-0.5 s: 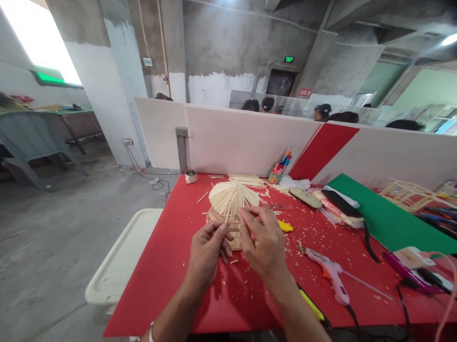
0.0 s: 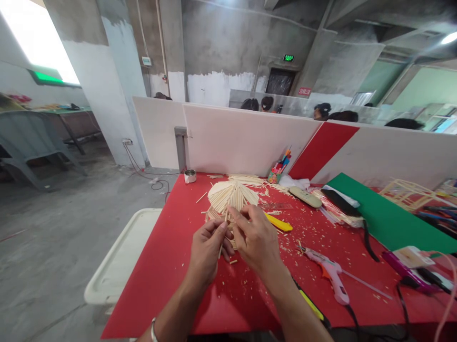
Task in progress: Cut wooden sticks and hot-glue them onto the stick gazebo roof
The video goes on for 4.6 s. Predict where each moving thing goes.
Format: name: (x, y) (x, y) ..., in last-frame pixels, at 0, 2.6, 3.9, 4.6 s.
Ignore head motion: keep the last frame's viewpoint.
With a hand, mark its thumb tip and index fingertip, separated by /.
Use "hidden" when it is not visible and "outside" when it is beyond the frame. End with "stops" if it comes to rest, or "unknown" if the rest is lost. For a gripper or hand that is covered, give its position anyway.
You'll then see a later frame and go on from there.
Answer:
yellow and black cutting pliers: (308, 302) (306, 290) hidden (312, 311)
thin wooden stick: (225, 222) (284, 252) (287, 258) (270, 246)
left hand: (230, 223)/(229, 228) (285, 260)/(282, 275) (291, 269)/(281, 283) (279, 256)/(270, 234)
right hand: (236, 221)/(227, 206) (330, 338)/(303, 284) unknown

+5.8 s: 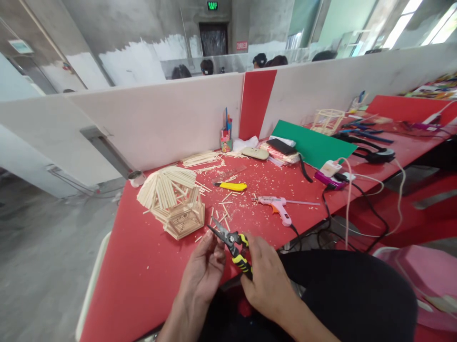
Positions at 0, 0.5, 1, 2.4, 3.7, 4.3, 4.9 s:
yellow and black cutting pliers: (236, 249) (233, 248) (235, 249) (230, 256) (238, 225) (239, 231) (239, 231)
pink hot glue gun: (276, 204) (276, 204) (276, 204) (276, 204) (276, 204) (276, 200) (191, 163)
thin wooden stick: (214, 234) (211, 237) (213, 238) (211, 248) (204, 239) (154, 226) (151, 209)
left hand: (212, 235)/(211, 234) (212, 238)/(209, 237) (218, 240)/(217, 235) (214, 247)/(216, 251) (207, 239)/(207, 241) (157, 231)/(161, 232) (154, 215)/(159, 224)
right hand: (247, 269)/(246, 236) (242, 265)/(238, 245) (253, 271)/(245, 238) (247, 277)/(238, 244) (247, 232)/(251, 216) (278, 208)/(280, 204) (190, 183)/(202, 174)

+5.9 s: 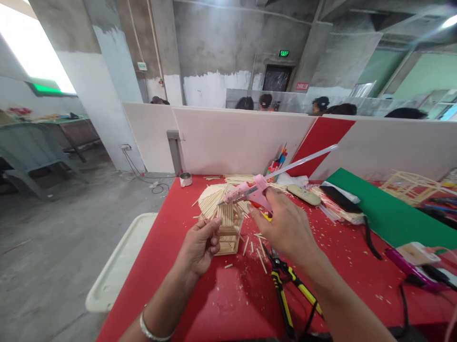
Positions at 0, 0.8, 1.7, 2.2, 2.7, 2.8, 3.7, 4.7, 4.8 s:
pink hot glue gun: (255, 191) (254, 192) (253, 198) (254, 200) (256, 204) (257, 202) (258, 205) (252, 203) (253, 203)
thin wooden stick: (218, 213) (217, 214) (213, 225) (214, 225) (215, 228) (216, 229) (215, 228) (217, 218) (217, 218)
left hand: (224, 220)/(214, 227) (221, 221)/(219, 230) (217, 234)/(219, 238) (217, 235)/(219, 240) (219, 237)/(220, 242) (220, 238)/(220, 242) (216, 236)/(217, 242) (218, 224)/(219, 229) (218, 224)/(218, 229)
right hand: (254, 206)/(260, 194) (253, 207)/(260, 195) (257, 215)/(262, 202) (260, 215)/(263, 203) (263, 218)/(266, 206) (264, 218)/(268, 206) (265, 219)/(268, 207) (258, 217)/(263, 207) (258, 216)/(263, 206)

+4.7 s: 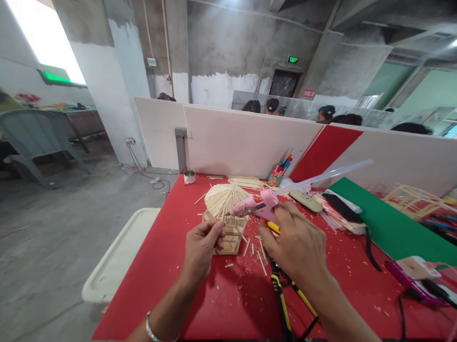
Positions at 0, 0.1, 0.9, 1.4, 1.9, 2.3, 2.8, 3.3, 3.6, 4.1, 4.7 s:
yellow and black cutting pliers: (278, 277) (278, 277) (278, 277) (278, 277) (278, 277) (278, 277) (278, 277) (278, 277) (278, 277) (278, 277) (300, 277)
pink hot glue gun: (261, 203) (261, 203) (261, 198) (260, 199) (262, 195) (262, 197) (262, 194) (282, 198) (339, 255) (341, 272) (339, 278)
left hand: (224, 221)/(224, 227) (225, 221)/(224, 227) (224, 219)/(224, 229) (225, 222)/(225, 230) (225, 223)/(224, 229) (226, 223)/(224, 229) (226, 223)/(225, 231) (225, 222)/(226, 228) (241, 253)/(239, 254) (265, 267)/(265, 275) (251, 245)/(252, 247)
right hand: (265, 218)/(270, 208) (265, 217)/(270, 207) (264, 212)/(269, 203) (265, 213)/(269, 204) (266, 210)/(270, 203) (266, 211)/(271, 204) (267, 209)/(270, 201) (282, 213)/(293, 204) (327, 265)/(343, 262) (346, 289)/(352, 284) (297, 287)/(288, 271)

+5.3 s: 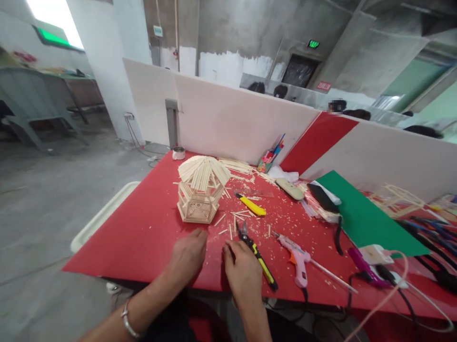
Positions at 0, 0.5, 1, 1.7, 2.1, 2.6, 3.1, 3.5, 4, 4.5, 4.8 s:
thin wooden stick: hidden (221, 215) (219, 218) (213, 202) (210, 191) (211, 188) (202, 184) (198, 184) stops
left hand: (203, 239)/(205, 243) (193, 233)/(196, 239) (217, 228)/(216, 241) (212, 208)/(208, 218) (211, 196)/(210, 205) (211, 195)/(210, 201) (206, 195)/(206, 201) (201, 196)/(201, 204) (205, 192)/(205, 201) (209, 194)/(210, 202) (210, 195)/(210, 201)
right hand: (231, 247)/(226, 242) (223, 221)/(223, 220) (216, 222)/(210, 232) (217, 200)/(214, 199) (212, 190)/(209, 190) (220, 187)/(215, 185) (207, 197)/(200, 191) (210, 194)/(201, 191) (210, 181)/(207, 179) (203, 179)/(200, 176) (203, 178)/(200, 176)

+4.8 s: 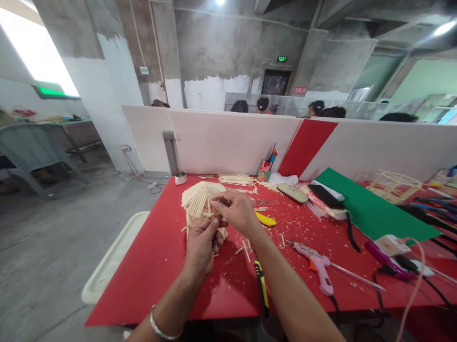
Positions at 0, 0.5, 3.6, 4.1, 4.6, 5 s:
yellow and black cutting pliers: (261, 283) (261, 283) (248, 276) (255, 272) (263, 268) (274, 264)
thin wooden stick: (209, 206) (210, 205) (238, 254) (233, 254) (223, 234) (220, 219)
left hand: (223, 217)/(223, 223) (224, 216)/(224, 221) (242, 271)/(241, 254) (236, 264)/(234, 261) (229, 242)/(221, 242) (222, 222)/(214, 226)
right hand: (213, 202)/(210, 200) (214, 201)/(211, 200) (244, 304)/(248, 271) unknown

